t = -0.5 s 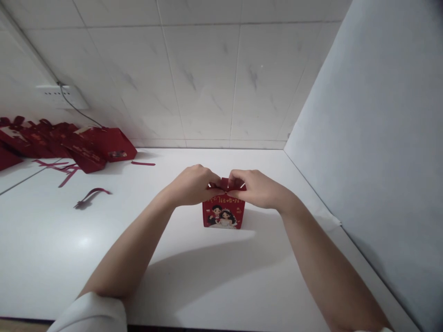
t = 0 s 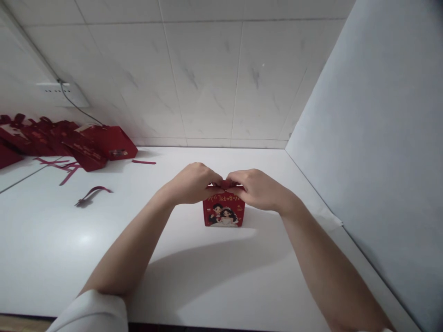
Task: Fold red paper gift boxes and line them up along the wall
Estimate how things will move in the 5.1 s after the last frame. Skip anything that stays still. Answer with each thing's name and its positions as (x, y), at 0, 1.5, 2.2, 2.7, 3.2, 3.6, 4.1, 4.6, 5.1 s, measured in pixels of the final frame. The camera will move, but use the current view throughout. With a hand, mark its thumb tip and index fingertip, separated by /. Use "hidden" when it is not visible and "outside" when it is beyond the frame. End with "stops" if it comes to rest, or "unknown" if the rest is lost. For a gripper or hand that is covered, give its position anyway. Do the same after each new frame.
red paper gift box with wedding couple print: (224, 207) (222, 208) (223, 208) (224, 207) (225, 195) (224, 204) (225, 203) (223, 172) (226, 180)
left hand: (220, 188)/(222, 193) (217, 193)/(222, 193) (223, 184)/(224, 181) (224, 177)/(225, 182) (226, 170)/(224, 175) (227, 167)/(222, 178) (208, 200)/(216, 189) (211, 172)/(213, 172) (211, 183)/(221, 183)
right hand: (235, 189)/(232, 195) (237, 188)/(221, 189) (237, 183)/(222, 155) (236, 183)/(222, 156) (233, 170)/(236, 175) (233, 171)/(235, 177) (243, 195)/(239, 194) (235, 174)/(236, 170) (229, 191)/(229, 185)

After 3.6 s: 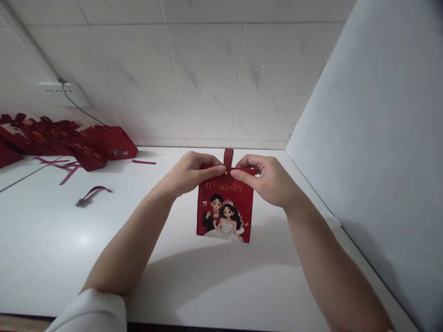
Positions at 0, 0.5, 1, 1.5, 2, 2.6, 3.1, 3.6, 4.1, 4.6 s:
red paper gift box with wedding couple print: (225, 204) (225, 204) (223, 173) (226, 181) (227, 181) (227, 177) (228, 168) (230, 172) (225, 177) (226, 175)
left hand: (228, 168)/(223, 178) (209, 200)/(216, 189) (211, 173)/(213, 172) (212, 183)/(221, 183) (213, 182)/(224, 188) (210, 178)/(221, 177) (216, 180)/(221, 170) (224, 194)/(223, 172) (223, 192)/(218, 196) (222, 194)/(218, 198)
right hand: (234, 171)/(235, 177) (244, 196)/(240, 194) (235, 174)/(236, 171) (229, 191)/(229, 185) (234, 186)/(231, 189) (233, 186)/(232, 184) (241, 181)/(236, 169) (235, 183)/(236, 172) (232, 189)/(235, 188) (235, 189)/(233, 191)

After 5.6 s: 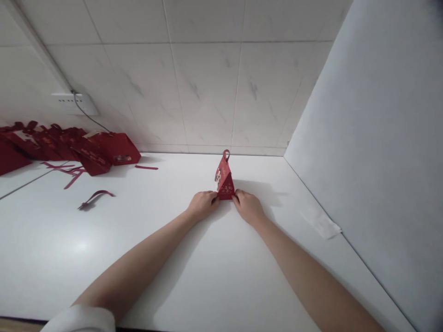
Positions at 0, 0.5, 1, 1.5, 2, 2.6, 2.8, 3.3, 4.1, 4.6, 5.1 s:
red paper gift box with wedding couple print: (225, 180) (221, 172) (226, 176) (222, 181) (226, 185) (227, 186) (227, 187) (225, 189) (225, 189) (229, 191) (226, 181)
left hand: (219, 198)/(218, 200) (198, 177)/(194, 168) (213, 182)/(213, 173) (214, 183)/(211, 180) (214, 186)/(212, 188) (215, 197)/(214, 195) (213, 196)/(212, 197) (211, 185)/(215, 183) (210, 192)/(215, 190) (209, 192)/(214, 188) (221, 196)/(217, 197)
right hand: (235, 197)/(236, 198) (235, 196)/(235, 193) (234, 188)/(239, 175) (248, 181)/(243, 180) (244, 186)/(239, 181) (243, 193)/(238, 190) (242, 195)/(239, 190) (243, 187)/(239, 186) (242, 196)/(237, 195) (246, 190)/(241, 184) (234, 192)/(236, 190)

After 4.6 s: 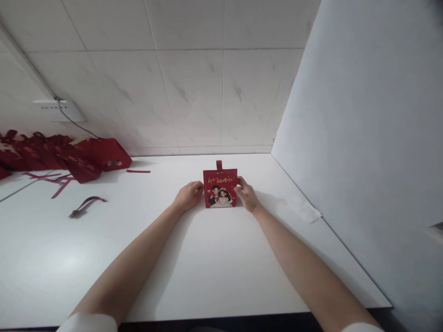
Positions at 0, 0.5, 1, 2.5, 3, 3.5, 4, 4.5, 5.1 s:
red paper gift box with wedding couple print: (220, 188) (217, 179) stops
left hand: (202, 190)/(206, 186) (213, 193)/(210, 195) (213, 195)/(209, 199) (213, 201)/(209, 205) (212, 202)/(208, 205) (214, 195)/(208, 199) (215, 197)/(209, 201) (213, 194)/(209, 197) (213, 198)/(208, 202)
right hand: (235, 185)/(230, 181) (225, 188)/(227, 186) (225, 192)/(226, 192) (226, 198)/(228, 199) (226, 198)/(228, 199) (225, 193)/(227, 194) (224, 195)/(227, 196) (223, 193)/(225, 191) (226, 196)/(228, 198)

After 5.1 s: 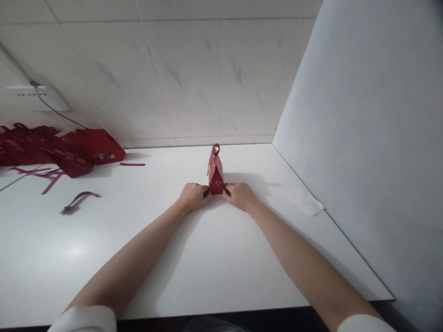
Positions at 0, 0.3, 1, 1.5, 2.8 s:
left hand: (210, 192)/(205, 196) (210, 192)/(206, 196) (210, 191)/(206, 195) (216, 185)/(207, 168) unknown
right hand: (224, 190)/(226, 192) (224, 190)/(226, 192) (224, 189)/(226, 193) (228, 179)/(233, 165) (227, 175)/(222, 175)

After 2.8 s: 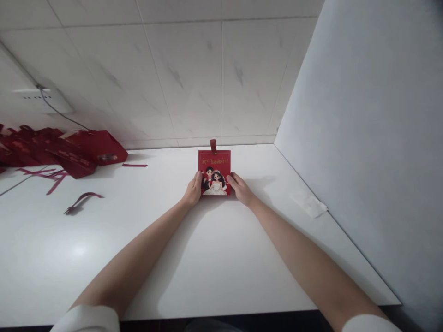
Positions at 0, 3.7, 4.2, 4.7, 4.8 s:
red paper gift box with wedding couple print: (215, 173) (220, 165) (220, 165) (221, 165) (230, 171)

